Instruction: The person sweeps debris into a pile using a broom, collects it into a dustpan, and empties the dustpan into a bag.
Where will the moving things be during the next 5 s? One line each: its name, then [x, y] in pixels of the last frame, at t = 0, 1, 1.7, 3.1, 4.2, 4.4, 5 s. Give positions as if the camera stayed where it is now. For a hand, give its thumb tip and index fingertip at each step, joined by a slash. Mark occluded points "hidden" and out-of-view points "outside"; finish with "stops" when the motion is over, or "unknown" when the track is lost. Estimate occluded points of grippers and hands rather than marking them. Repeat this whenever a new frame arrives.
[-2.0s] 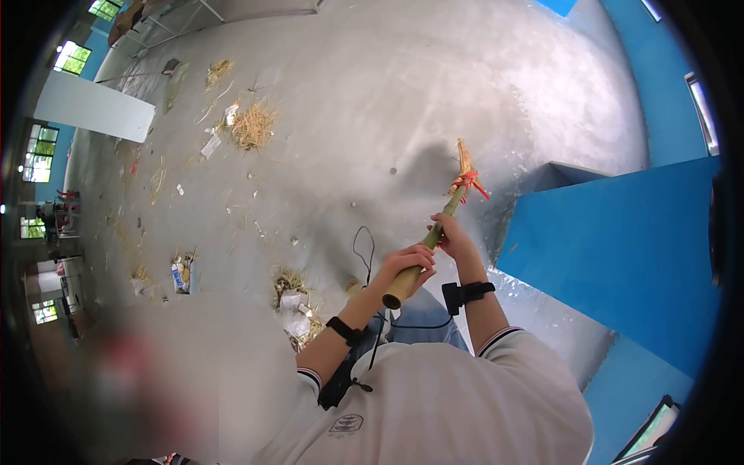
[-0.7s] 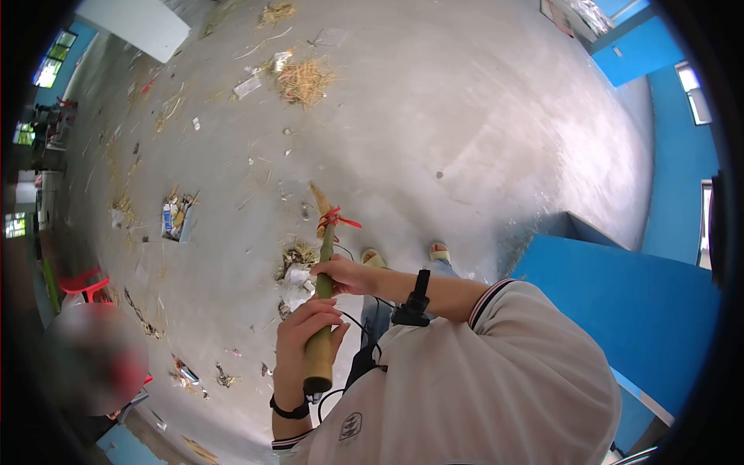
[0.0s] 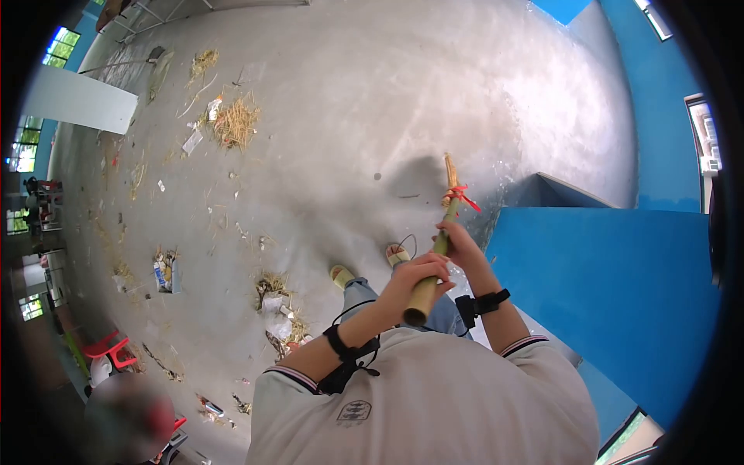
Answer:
straw broom with bamboo handle: [449, 219] [219, 298] [368, 153] [266, 133] [210, 135] [212, 129] [219, 104]
left hand: [449, 286]/[445, 279] [236, 340]/[227, 337] [347, 216]/[342, 208] [326, 123]/[317, 117] [225, 115]/[218, 102] [225, 103]/[218, 91] [238, 55]/[233, 41]
right hand: [438, 225]/[440, 228] [234, 303]/[237, 303] [360, 175]/[369, 171] [280, 163]/[283, 166] [232, 133]/[240, 139] [237, 130]/[242, 137] [253, 101]/[259, 105]

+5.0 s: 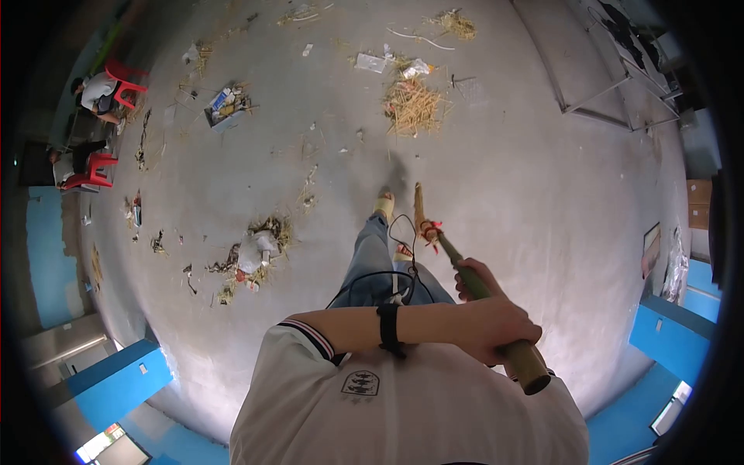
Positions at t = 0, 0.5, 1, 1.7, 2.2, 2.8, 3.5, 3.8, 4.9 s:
straw broom with bamboo handle: [450, 250] [471, 285] [286, 252] [189, 307] [175, 341] [159, 353] [166, 332] [175, 326] [194, 359]
pile of straw and litter with white plastic: [255, 252] [255, 252] [255, 252] [255, 252] [255, 252] [255, 252] [255, 252] [158, 325] [160, 324]
left hand: [505, 355]/[524, 344] [475, 364]/[480, 356] [277, 349]/[281, 342] [194, 303]/[204, 299] [192, 322]/[193, 323] [168, 343]/[172, 344] [180, 321]/[187, 324] [192, 313]/[199, 317] [209, 345]/[213, 347]
right hand: [461, 263]/[459, 269] [476, 294]/[474, 283] [310, 249]/[312, 255] [198, 309]/[197, 312] [163, 348]/[168, 352] [155, 353]/[158, 354] [158, 341]/[164, 341] [167, 340]/[172, 339] [183, 357]/[188, 356]

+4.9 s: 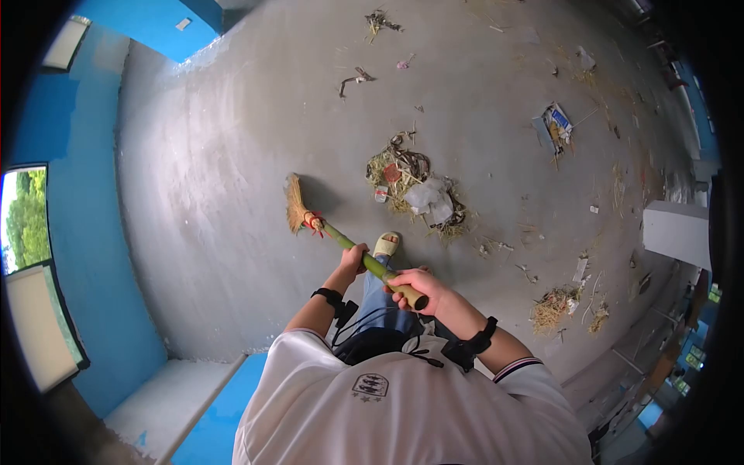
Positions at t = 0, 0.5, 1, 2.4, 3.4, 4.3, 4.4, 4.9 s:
straw broom with bamboo handle: [341, 239] [445, 240] [530, 260] [412, 176] [553, 278] [390, 319] [380, 327] [428, 312]
pile of straw and litter with white plastic: [415, 187] [463, 205] [530, 231] [504, 180] [538, 245] [478, 243] stops
left hand: [365, 247]/[364, 252] [458, 247]/[456, 252] [531, 271]/[527, 276] [428, 188]/[417, 188] [548, 292]/[538, 286] [412, 305]/[406, 301] [399, 310]/[398, 309] [450, 302]/[435, 305]
right hand: [392, 281]/[386, 278] [502, 294]/[496, 290] [567, 318]/[564, 314] [470, 216]/[464, 217] [583, 337]/[576, 333] [460, 344]/[451, 345] [432, 349]/[425, 349] [499, 346]/[493, 335]

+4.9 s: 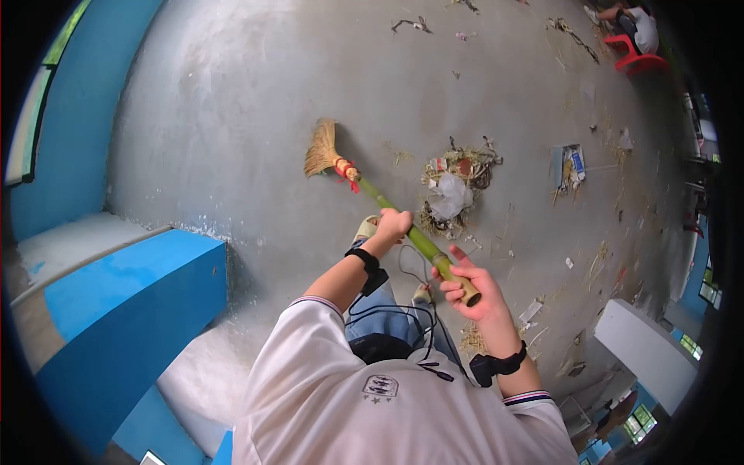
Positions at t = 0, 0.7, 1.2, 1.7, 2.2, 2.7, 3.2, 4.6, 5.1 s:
straw broom with bamboo handle: [381, 201] [528, 309] [552, 329] [430, 280] [500, 269] [576, 299] [515, 180] [591, 224] [470, 39]
pile of straw and litter with white plastic: [456, 186] [517, 239] [483, 210] [483, 210] [483, 210] [588, 276] [491, 204] stops
left hand: [408, 217]/[389, 218] [518, 320]/[506, 315] [539, 323]/[532, 321] [436, 267]/[429, 270] [504, 273]/[498, 276] [557, 298]/[553, 297] [505, 195]/[500, 194] [566, 233]/[560, 229] [464, 76]/[458, 76]
right hand: [455, 268]/[453, 251] [542, 378]/[546, 375] [569, 399]/[567, 389] [489, 367]/[478, 347] [547, 339]/[546, 326] [598, 368]/[598, 356] [569, 250]/[565, 233] [621, 292]/[618, 283] [536, 69]/[531, 67]

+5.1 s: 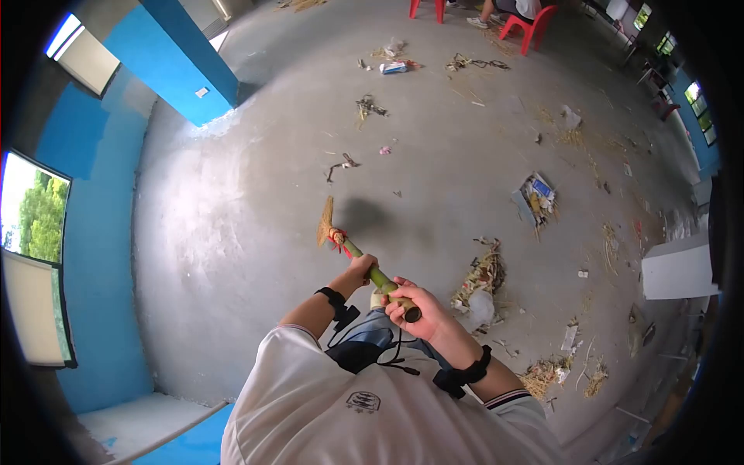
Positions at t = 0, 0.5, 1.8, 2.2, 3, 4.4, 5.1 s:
straw broom with bamboo handle: [356, 253] [300, 178] [327, 129] [396, 187] [483, 225] [399, 178] [524, 257]
dark bent strip of debris: [342, 166] [342, 166] [323, 100] [388, 136] [502, 195] [464, 249] [464, 249]
left hand: [376, 262]/[372, 263] [316, 200]/[314, 202] [349, 155]/[343, 162] [417, 219]/[402, 219] [485, 264]/[476, 262] [414, 220]/[413, 222] [521, 294]/[512, 294]
right hand: [394, 291]/[394, 282] [316, 199]/[321, 196] [336, 130]/[338, 133] [429, 213]/[419, 214] [517, 275]/[502, 260] [436, 193]/[430, 199] [553, 300]/[544, 302]

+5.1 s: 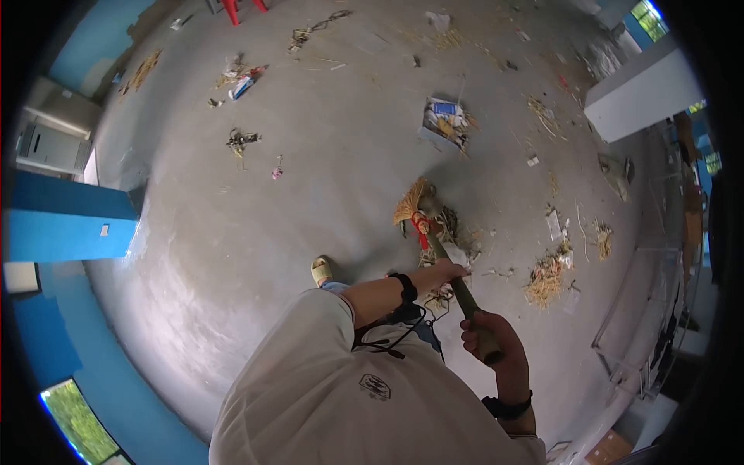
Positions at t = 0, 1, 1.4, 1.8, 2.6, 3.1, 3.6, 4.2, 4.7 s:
straw broom with bamboo handle: [439, 250] [156, 206] [138, 205] [128, 208] [176, 179] [252, 162] [334, 191] [291, 137] [209, 112]
left hand: [464, 272]/[454, 277] [194, 196]/[194, 198] [165, 200]/[166, 204] [145, 208]/[147, 212] [207, 190]/[209, 194] [280, 186]/[278, 190] [350, 227]/[346, 229] [306, 167]/[303, 168] [228, 132]/[227, 134]
right hand: [482, 312]/[475, 313] [138, 206]/[141, 211] [132, 198]/[134, 201] [122, 204]/[125, 206] [165, 179]/[167, 184] [251, 177]/[249, 183] [325, 228]/[323, 225] [255, 164]/[267, 166] [191, 120]/[194, 126]

